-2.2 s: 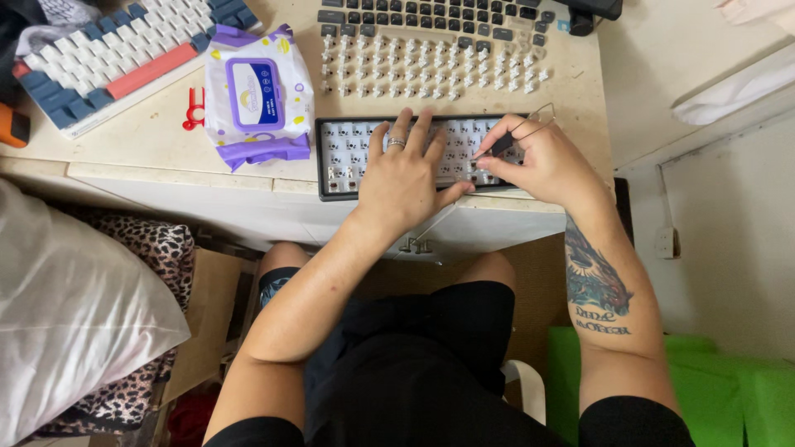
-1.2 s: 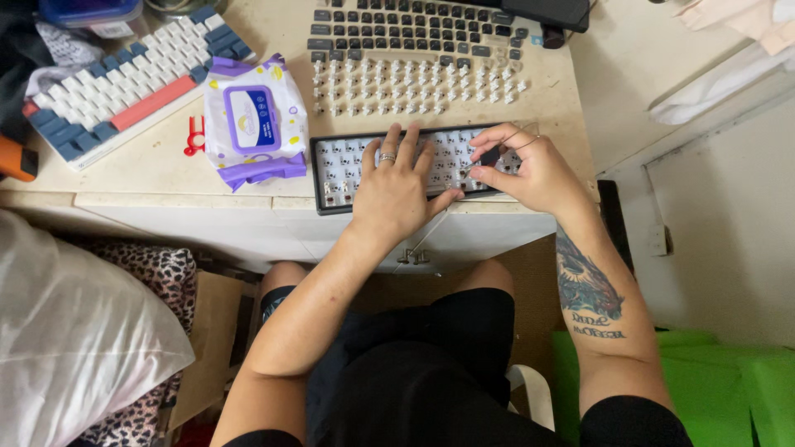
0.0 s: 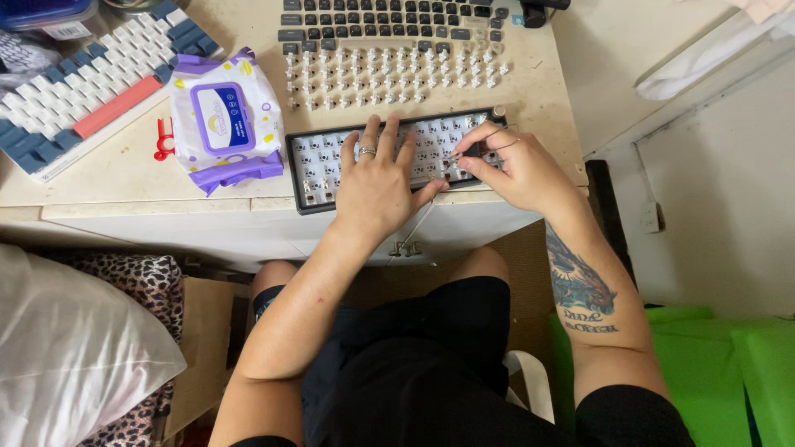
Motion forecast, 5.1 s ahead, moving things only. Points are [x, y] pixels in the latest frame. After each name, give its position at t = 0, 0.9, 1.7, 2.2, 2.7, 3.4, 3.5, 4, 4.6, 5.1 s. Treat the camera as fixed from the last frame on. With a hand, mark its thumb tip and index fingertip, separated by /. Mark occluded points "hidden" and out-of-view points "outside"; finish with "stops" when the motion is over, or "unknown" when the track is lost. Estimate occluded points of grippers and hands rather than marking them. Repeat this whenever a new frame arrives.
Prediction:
black-handled wire keycap and switch puller: [475, 149] [471, 149] [467, 149] [515, 109] [533, 96] [493, 147] [497, 145] [499, 143] [502, 154] [509, 155]
small white keyboard switch: [447, 165] [447, 165] [447, 165] [462, 119] [476, 91] hidden hidden hidden [435, 95] [435, 95]
left hand: [443, 187]/[407, 134] [445, 187]/[409, 134] [446, 191]/[409, 137] [450, 165]/[435, 122] [468, 100]/[468, 91] [428, 93]/[422, 93] [428, 92]/[422, 91] [442, 104]/[433, 77] [443, 183]/[431, 152] [445, 181]/[412, 132]
right hand: [461, 163]/[461, 150] [453, 166]/[459, 154] [451, 163]/[458, 154] [485, 117]/[505, 103] [505, 100]/[523, 87] [472, 143]/[480, 135] [475, 141]/[486, 133] [477, 144]/[485, 134] [483, 158]/[486, 149] [492, 162]/[494, 145]

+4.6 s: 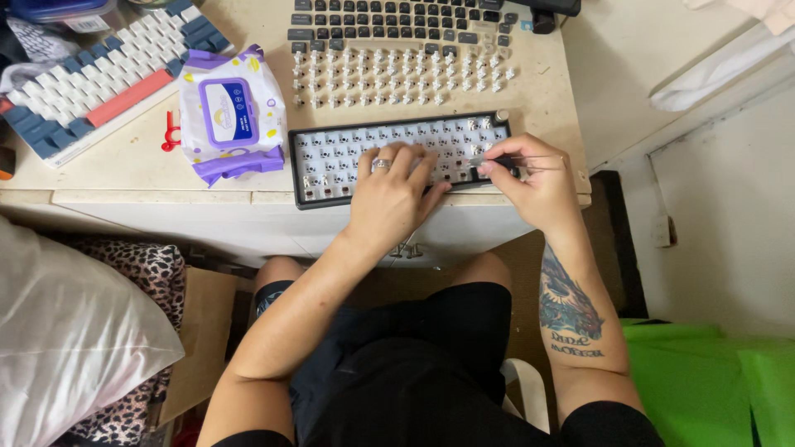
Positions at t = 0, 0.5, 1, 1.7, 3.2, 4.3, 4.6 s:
black-handled wire keycap and switch puller: [504, 161] [512, 163] [508, 174] [488, 151] [489, 150] [513, 142] [523, 127]
small white keyboard switch: hidden hidden [464, 168] [464, 168] [464, 168] [465, 149] [470, 127]
left hand: [444, 188]/[433, 156] [446, 187]/[415, 136] [450, 192]/[409, 126] [450, 194]/[409, 129] [459, 185]/[450, 148] [461, 166]/[462, 141] [466, 137]/[463, 127]
right hand: [485, 165]/[488, 156] [494, 170]/[497, 153] [491, 180]/[495, 168] [474, 164]/[477, 149] [470, 166]/[476, 154] [487, 149]/[502, 138] [497, 136]/[512, 124]

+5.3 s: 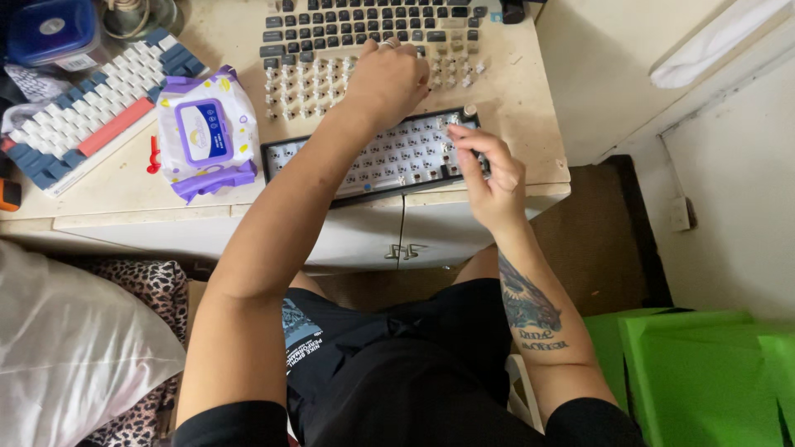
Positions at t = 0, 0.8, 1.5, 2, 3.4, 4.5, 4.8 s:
black-handled wire keycap and switch puller: [473, 151] [475, 154] [480, 145] [460, 160] [451, 142] stops
left hand: [423, 87]/[414, 86] [416, 88]/[407, 86] [408, 193]/[418, 167] [413, 198]/[427, 175] [417, 200]/[432, 180] stops
right hand: [462, 150]/[459, 143] [460, 152]/[456, 146] [466, 152]/[470, 136] [450, 168]/[449, 153] [435, 161]/[444, 144] stops

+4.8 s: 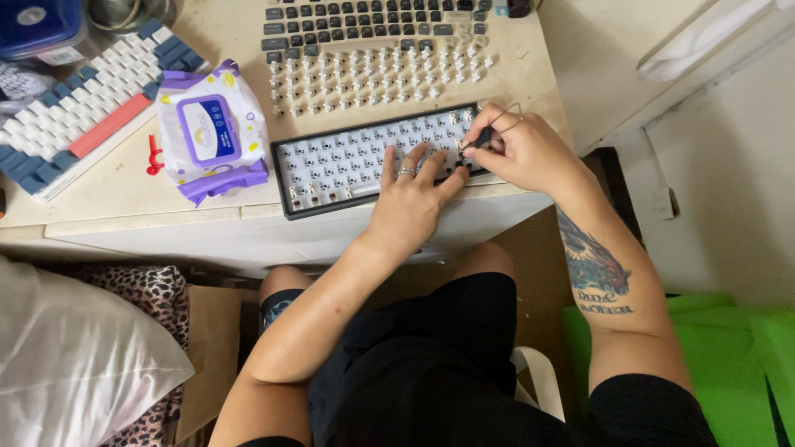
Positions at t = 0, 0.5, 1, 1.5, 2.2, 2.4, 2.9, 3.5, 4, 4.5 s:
black-handled wire keycap and switch puller: [482, 137] [479, 140] [505, 119] [546, 96] [539, 125] [541, 132] [543, 137] [541, 130] [530, 147] [519, 120]
small white keyboard switch: [458, 150] [458, 150] [469, 140] [490, 101] hidden hidden hidden hidden hidden hidden
left hand: [439, 192]/[462, 171] [438, 193]/[461, 172] [438, 192]/[464, 170] [483, 111]/[477, 85] [469, 93]/[460, 84] [461, 97]/[456, 85] [464, 91]/[457, 82] [473, 176]/[470, 162] [462, 182]/[477, 163] [463, 185]/[477, 164]
right hand: [468, 153]/[475, 141] [468, 154]/[474, 144] [482, 136]/[490, 125] [515, 102]/[542, 85] [518, 125]/[528, 116] [522, 129]/[530, 122] [522, 133]/[531, 127] [519, 133]/[532, 121] [507, 149]/[517, 138] [495, 134]/[506, 125]

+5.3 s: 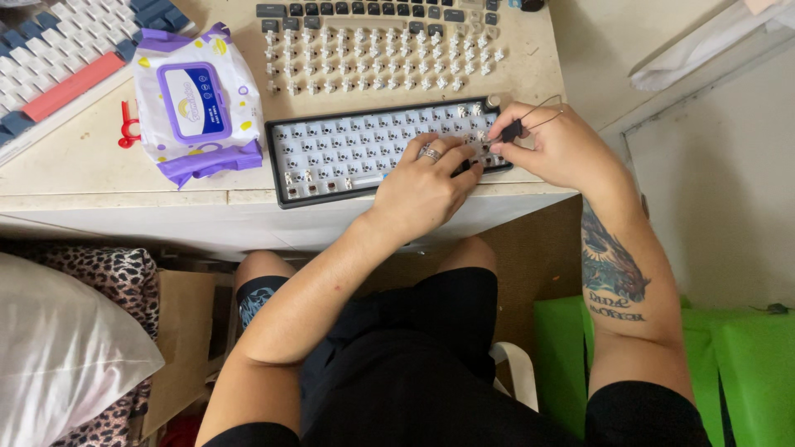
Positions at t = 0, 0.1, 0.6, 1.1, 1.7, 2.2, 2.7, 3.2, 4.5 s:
black-handled wire keycap and switch puller: [511, 130] [510, 129] [507, 129] [506, 130] [507, 129] [508, 130] [506, 131] [576, 92] [569, 110]
small white keyboard switch: [486, 148] [486, 148] [486, 148] [486, 148] [486, 148] [486, 148] [486, 148] [523, 106] hidden
left hand: [465, 186]/[474, 169] [468, 186]/[474, 169] [468, 187]/[472, 170] [465, 192]/[467, 174] [461, 199]/[472, 174] [464, 198]/[472, 173] [459, 200]/[473, 173] [461, 203]/[478, 174] [481, 70]/[472, 71]
right hand: [493, 149]/[493, 136] [494, 149]/[494, 135] [488, 149]/[491, 137] [489, 148]/[491, 139] [486, 146]/[490, 135] [489, 147]/[494, 137] [489, 149]/[492, 138] [538, 106]/[550, 95] [546, 107]/[549, 101]

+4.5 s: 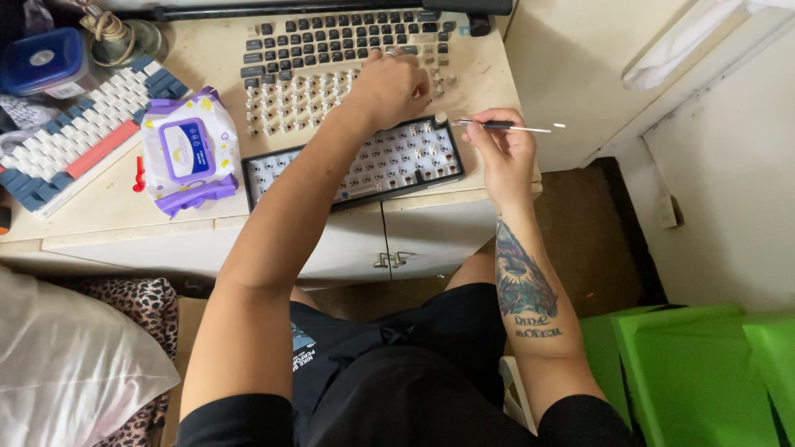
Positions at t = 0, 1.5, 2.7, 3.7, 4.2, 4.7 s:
black-handled wire keycap and switch puller: [498, 124] [495, 131] [470, 162] [467, 142] [463, 140] [462, 129]
left hand: [422, 99]/[415, 100] [426, 103]/[416, 101] [425, 204]/[432, 176] stops
right hand: [474, 125]/[478, 118] [469, 132]/[475, 126] [447, 167]/[448, 156] [457, 155]/[455, 141] [447, 154]/[451, 142] [445, 144]/[447, 136]

